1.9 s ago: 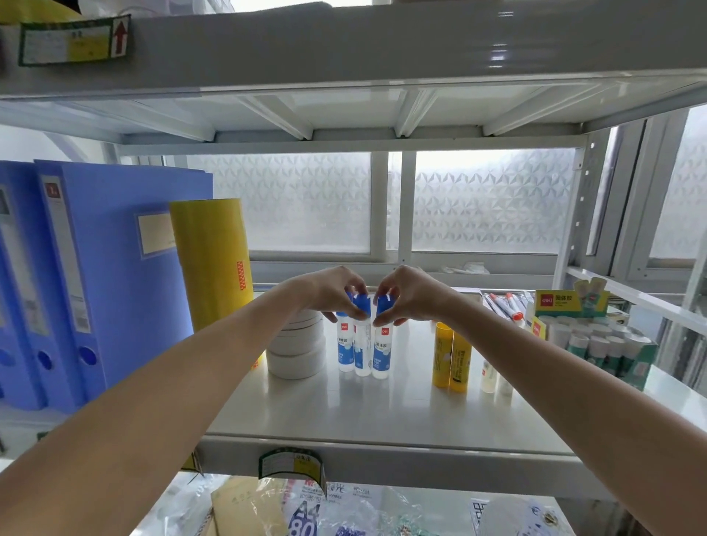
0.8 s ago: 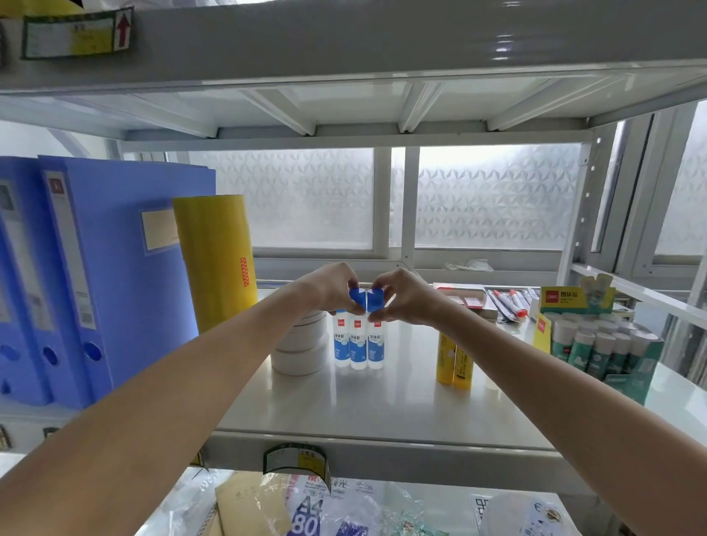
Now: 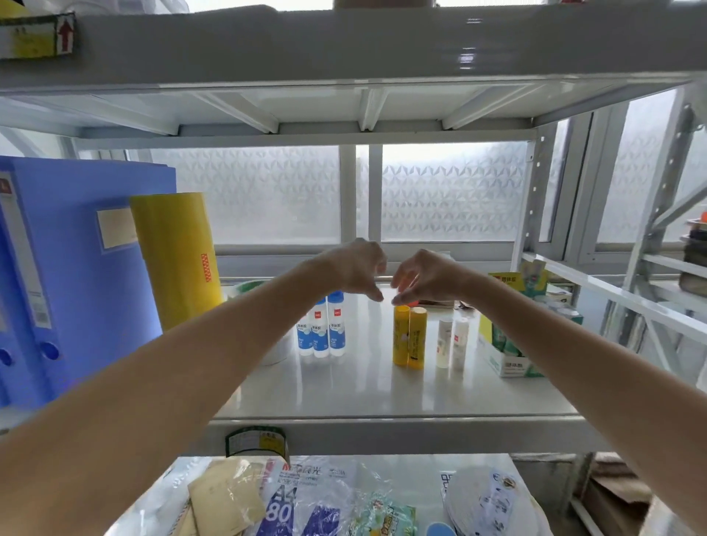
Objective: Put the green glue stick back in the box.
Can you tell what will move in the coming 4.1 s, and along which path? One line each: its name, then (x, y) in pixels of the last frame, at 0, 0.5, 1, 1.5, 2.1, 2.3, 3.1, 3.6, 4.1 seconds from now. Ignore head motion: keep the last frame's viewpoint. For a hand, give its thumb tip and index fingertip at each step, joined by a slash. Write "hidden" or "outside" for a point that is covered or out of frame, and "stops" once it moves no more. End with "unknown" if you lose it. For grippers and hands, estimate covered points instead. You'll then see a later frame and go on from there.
yellow glue stick: (401, 335) (400, 343) (397, 342) (403, 309) (398, 319) (392, 330) (379, 335) stops
left hand: (384, 298)/(381, 272) (408, 334)/(406, 323) (408, 343)/(408, 322) (404, 303)/(397, 295) (402, 318)/(404, 293) (395, 323)/(400, 313) (387, 317)/(386, 309) (394, 314)/(386, 308) (382, 311)/(384, 304)
right hand: (392, 303)/(391, 289) (410, 335)/(417, 324) (413, 331)/(412, 318) (413, 331)/(413, 315) (410, 325)/(402, 301) (407, 332)/(403, 316) (405, 322)/(393, 309) (395, 324)/(390, 308) (400, 319)/(394, 304)

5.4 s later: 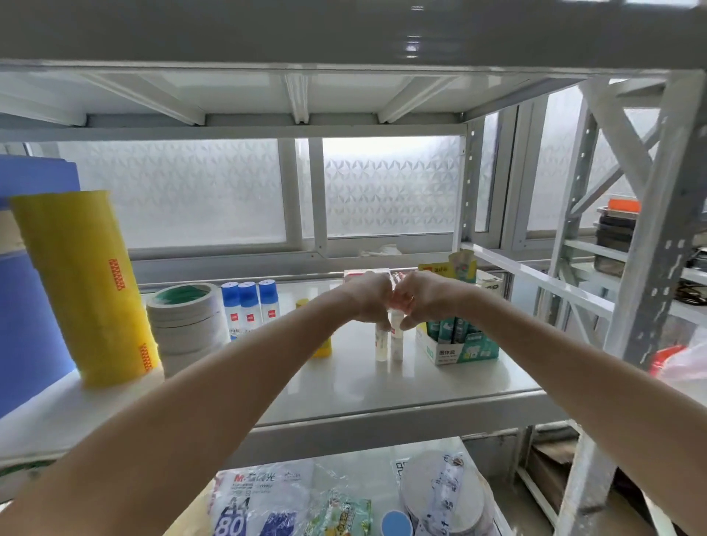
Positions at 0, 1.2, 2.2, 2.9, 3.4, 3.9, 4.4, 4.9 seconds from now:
small white glue stick: (381, 340) (363, 334) (372, 339) (361, 333) (354, 332) (361, 326) stops
small white glue stick: (397, 340) (383, 338) (383, 337) (376, 331) (367, 331) (376, 323) stops
left hand: (391, 327)/(388, 310) (369, 327)/(370, 309) (375, 323)/(372, 309) (360, 318)/(362, 309) (353, 317)/(356, 303) (366, 294)/(367, 286) (455, 313)/(456, 294) (472, 304)/(461, 297)
right hand: (402, 328)/(394, 309) (380, 324)/(374, 311) (386, 322)/(374, 303) (375, 319)/(370, 309) (366, 317)/(362, 304) (392, 302)/(387, 292) (479, 311)/(479, 294) (461, 309)/(466, 303)

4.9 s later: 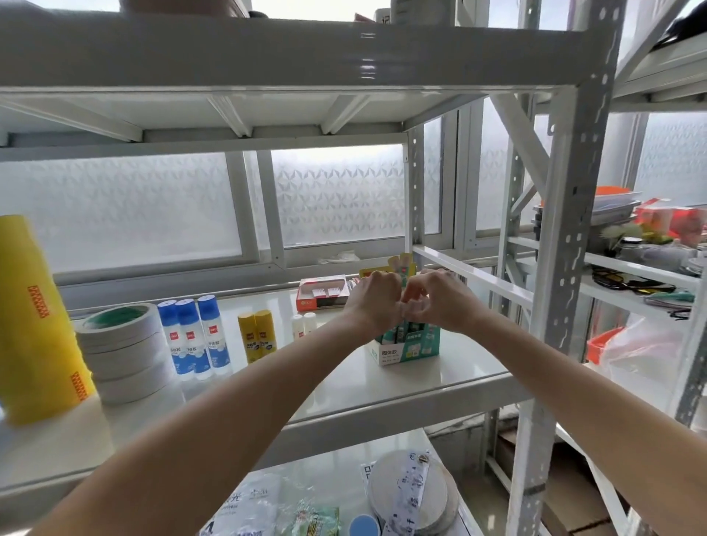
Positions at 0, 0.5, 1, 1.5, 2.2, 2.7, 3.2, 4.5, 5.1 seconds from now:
green glue stick with white cap: (399, 309) (393, 324) (407, 282) (400, 307) (356, 321) stops
green and yellow glue stick display box: (404, 334) (404, 334) (404, 334) (404, 334) (402, 322) (376, 319) (374, 318) stops
left hand: (408, 304)/(398, 299) (386, 328)/(392, 316) (408, 292)/(397, 291) (393, 308)/(392, 296) (383, 329)/(383, 311) (359, 328)/(355, 312) (364, 322)/(353, 289) (351, 324)/(355, 295) (351, 328)/(353, 293)
right hand: (399, 310)/(404, 304) (399, 315)/(405, 305) (399, 313)/(403, 307) (406, 317)/(404, 303) (414, 322)/(425, 290) (389, 322)/(397, 296) (372, 325)/(387, 300) (373, 319)/(393, 304) (375, 320)/(395, 312)

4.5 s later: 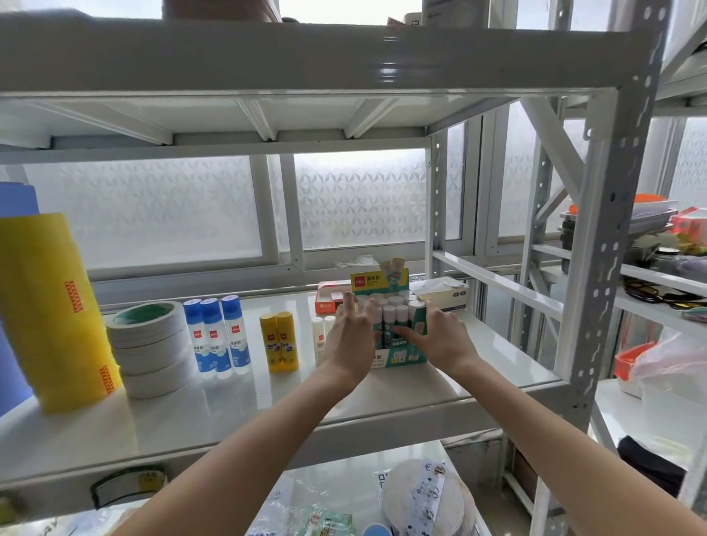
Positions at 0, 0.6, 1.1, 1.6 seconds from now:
right hand: (394, 325)/(415, 310) (396, 326)/(417, 318) (397, 328)/(415, 318) (401, 334)/(414, 338)

